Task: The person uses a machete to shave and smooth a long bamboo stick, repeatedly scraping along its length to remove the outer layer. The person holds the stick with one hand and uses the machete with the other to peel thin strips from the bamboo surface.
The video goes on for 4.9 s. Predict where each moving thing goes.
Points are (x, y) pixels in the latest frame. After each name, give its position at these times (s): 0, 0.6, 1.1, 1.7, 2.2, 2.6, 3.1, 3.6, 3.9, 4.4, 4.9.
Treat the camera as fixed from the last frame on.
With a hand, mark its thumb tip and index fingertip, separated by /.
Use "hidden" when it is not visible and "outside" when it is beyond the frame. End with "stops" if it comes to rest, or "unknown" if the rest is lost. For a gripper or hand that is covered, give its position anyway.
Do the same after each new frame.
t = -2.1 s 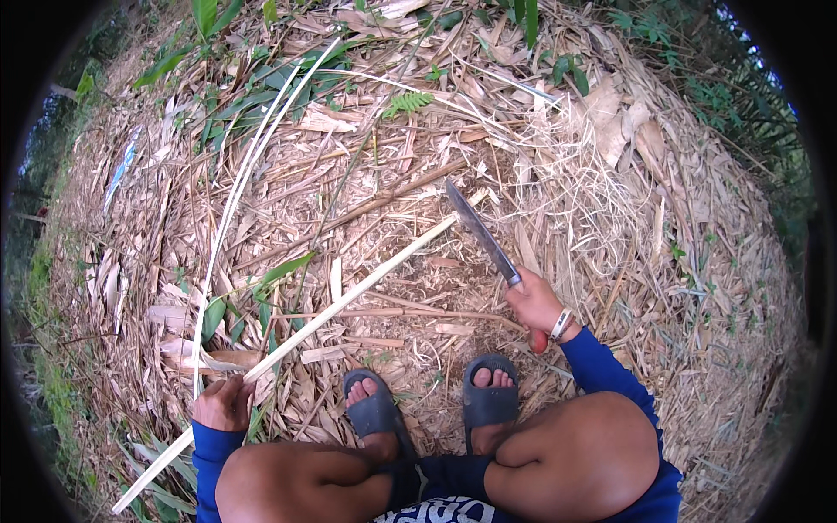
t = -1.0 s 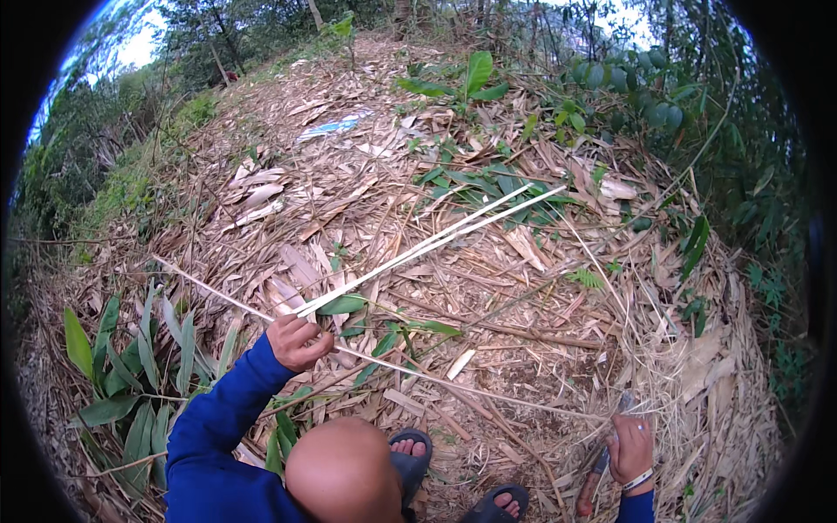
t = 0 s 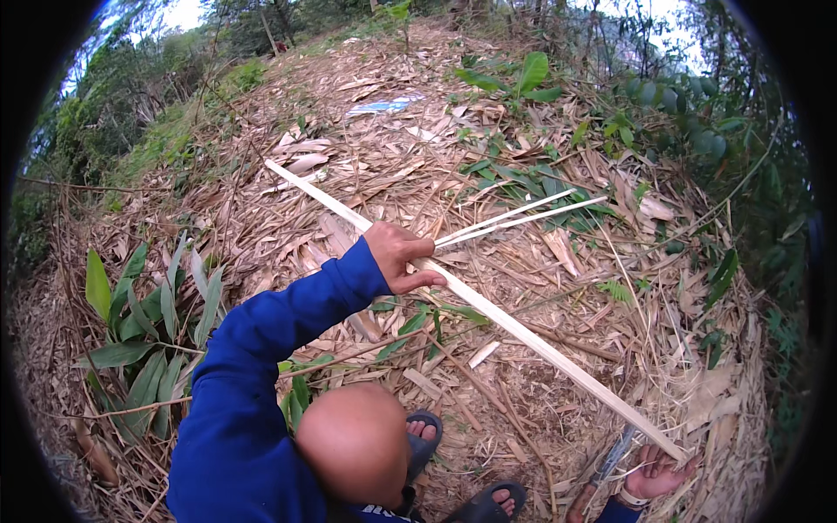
long flat bamboo strip: (468, 294) (517, 274) (520, 338) (553, 344) (586, 387) (561, 334) (584, 378) (647, 419) (658, 380) (599, 322) (588, 360)
left hand: (440, 281)/(409, 262) (491, 257)/(468, 223) (455, 288)/(435, 267) (466, 275)/(433, 254) (475, 308)/(456, 298) (447, 200)/(432, 182) (467, 308)/(454, 290) (648, 409)/(645, 398) (658, 383)/(657, 374) (592, 324)/(591, 318) (576, 362)/(575, 359)
right hand: (699, 454)/(674, 451) (643, 467)/(637, 475) (644, 479)/(644, 475) (652, 462)/(645, 462) (691, 475)/(681, 473) (646, 465)/(650, 452) (688, 463)/(691, 448) (676, 457)/(688, 439) (635, 472)/(653, 473) (612, 501)/(631, 501) (577, 494)/(590, 495)

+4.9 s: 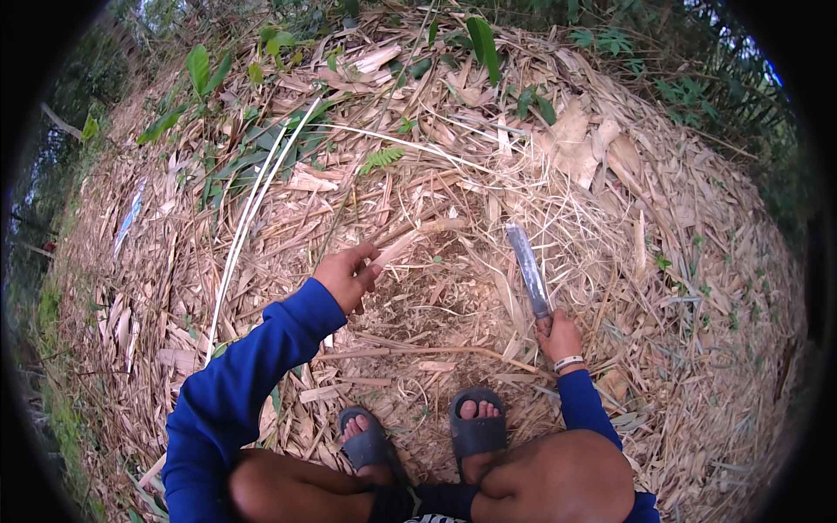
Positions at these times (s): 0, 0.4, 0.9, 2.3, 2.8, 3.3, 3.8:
machete with reddish-brown handle: (536, 288) (572, 244) (398, 265) (463, 259) (392, 301) (446, 255) (400, 276)
long flat bamboo strip: (390, 254) (395, 266) (466, 281) (439, 316) (467, 307) (447, 299) (468, 289)
left hand: (378, 268)/(378, 265) (386, 274)/(396, 268) (425, 303)/(441, 294) (448, 325)/(446, 325) (442, 330)/(452, 320) (450, 305)/(445, 324) (451, 308)/(448, 320)
right hand: (544, 332)/(556, 320) (545, 303)/(553, 304) (454, 312)/(464, 311) (446, 351)/(461, 352) (462, 333)/(467, 324) (449, 339)/(454, 336) (464, 321)/(468, 315)

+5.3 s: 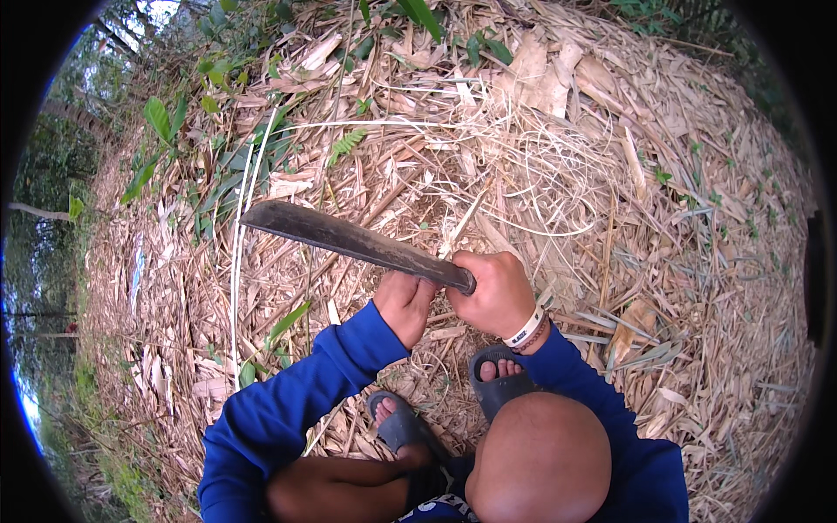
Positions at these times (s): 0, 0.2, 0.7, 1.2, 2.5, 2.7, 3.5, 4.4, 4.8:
machete with reddish-brown handle: (369, 246) (365, 250) (371, 254) (390, 249) (354, 265) (357, 274) (485, 185) (579, 119) (532, 152)
long flat bamboo strip: (447, 247) (446, 248) (438, 245) (389, 289) (444, 254) (444, 255) (422, 266) (393, 353) (391, 338)
left hand: (432, 272)/(439, 277) (432, 272)/(438, 272) (420, 275)/(427, 273) (394, 255)/(412, 276) (433, 281)/(437, 268) (433, 285)/(437, 274) (426, 275)/(413, 241) (376, 368)/(392, 376) (369, 354)/(380, 366)
right hand: (452, 280)/(455, 277) (450, 278)/(455, 278) (449, 276)/(458, 276) (461, 299)/(467, 295) (450, 286)/(456, 280) (447, 284)/(453, 283) (453, 250)/(455, 250) (550, 159)/(544, 164) (548, 204)/(540, 216)

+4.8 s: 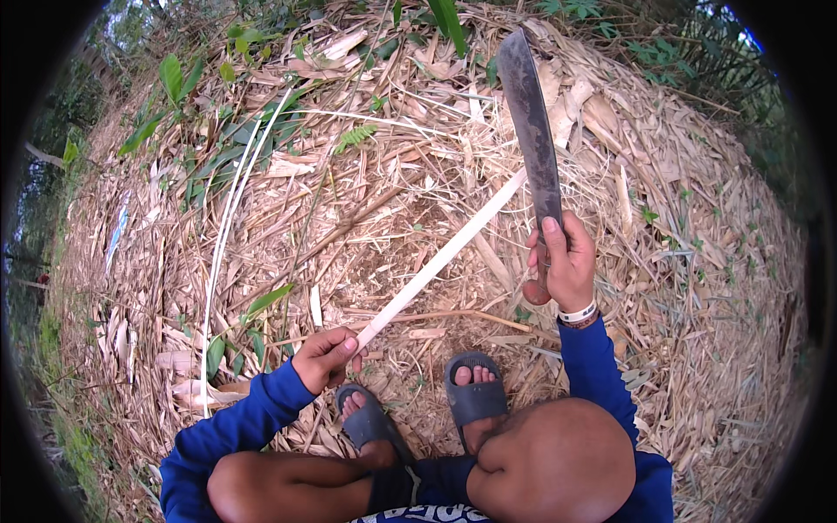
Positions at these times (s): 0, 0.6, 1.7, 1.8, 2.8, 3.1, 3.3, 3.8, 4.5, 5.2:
machete with reddish-brown handle: (540, 170) (545, 200) (507, 221) (515, 213) (427, 271) (464, 253) (515, 221) (404, 305) (403, 309) (438, 254)
long flat bamboo strip: (377, 327) (375, 344) (392, 337) (391, 335) (399, 309) (337, 274) (339, 279) (375, 261) (385, 274) (379, 298)
left hand: (353, 340)/(362, 354) (344, 364)/(348, 381) (371, 348)/(375, 369) (372, 345)/(376, 367) (388, 314)/(391, 332) (332, 283)/(338, 295) (325, 282)/(340, 291) (341, 297)/(360, 289) (358, 320)/(374, 306) (371, 321)/(380, 294)
right hand: (548, 219)/(538, 229) (550, 225)/(538, 248) (501, 257)/(494, 280) (512, 243)/(503, 266) (440, 294)/(446, 323) (472, 284)/(470, 310) (507, 273)/(509, 263) (447, 338)/(449, 305) (452, 343)/(435, 314) (468, 307)/(459, 275)

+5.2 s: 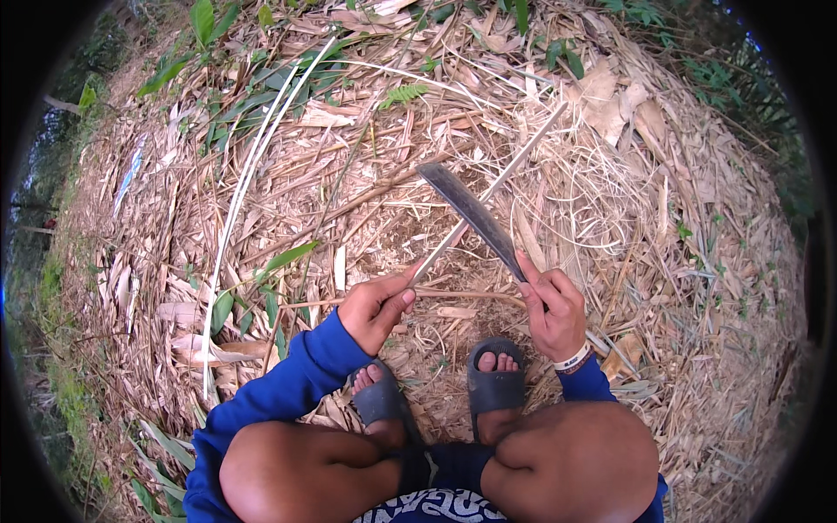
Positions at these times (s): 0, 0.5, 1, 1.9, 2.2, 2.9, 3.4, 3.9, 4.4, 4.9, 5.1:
machete with reddish-brown handle: (492, 233) (485, 249) (451, 296) (481, 282) (486, 287) (620, 244) (541, 222) (629, 207) (448, 297) (513, 226) (480, 264)
long flat bamboo strip: (421, 272) (419, 275) (425, 260) (400, 300) (387, 313) (390, 310) (451, 283) (449, 290) (429, 254) (429, 265) (418, 270)
left hand: (410, 296)/(422, 267) (396, 309)/(407, 282) (386, 312)/(399, 285) (357, 343)/(373, 315) (346, 352)/(361, 328) (359, 339)/(374, 316) (434, 290)/(443, 290) (377, 328)/(394, 320) (401, 297)/(411, 275) (398, 314)/(406, 287) (390, 315)/(397, 285)
right hand: (514, 294)/(512, 259) (514, 304)/(507, 271) (506, 316)/(497, 284) (535, 303)/(533, 268) (537, 312)/(533, 279) (617, 246)/(607, 251) (513, 275)/(517, 255) (606, 216)/(590, 214) (488, 326)/(492, 289) (518, 286)/(529, 256) (510, 304)/(518, 270)

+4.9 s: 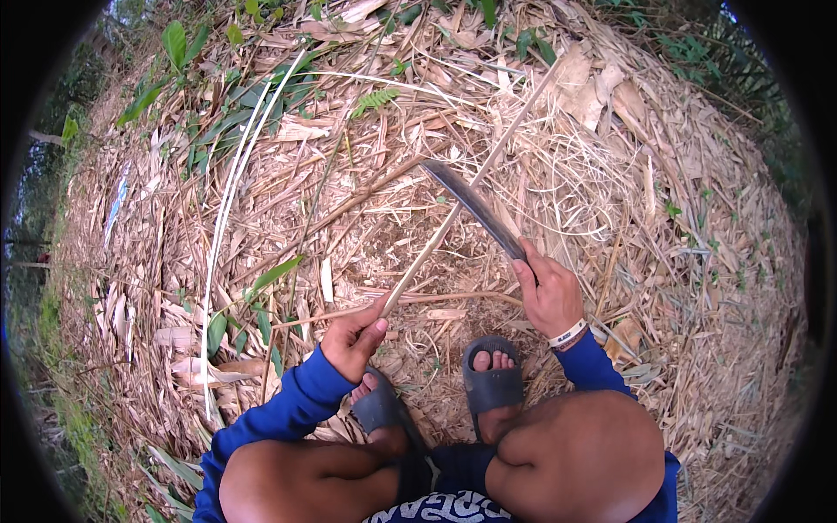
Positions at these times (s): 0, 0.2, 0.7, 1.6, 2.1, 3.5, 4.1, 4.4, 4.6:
machete with reddish-brown handle: (492, 225) (462, 266) (476, 268) (506, 232) (502, 245) (453, 264) (493, 243) (512, 223) (489, 249)
long flat bamboo strip: (411, 272) (400, 278) (411, 273) (414, 273) (421, 270) (394, 269) (410, 264) (422, 255) (425, 261)
left hand: (383, 324)/(390, 296) (376, 325)/(381, 295) (371, 336)/(378, 308) (371, 340)/(377, 311) (358, 346)/(366, 320) (361, 313)/(359, 344) (343, 348)/(338, 377) (342, 353)/(338, 382) (340, 361)/(332, 387)
right hand: (503, 285)/(511, 253) (495, 304)/(501, 269) (517, 290)/(521, 260) (514, 288)/(524, 252) (538, 268)/(543, 241) (485, 303)/(490, 263) (522, 282)/(527, 244) (537, 274)/(545, 236) (539, 270)/(548, 233)

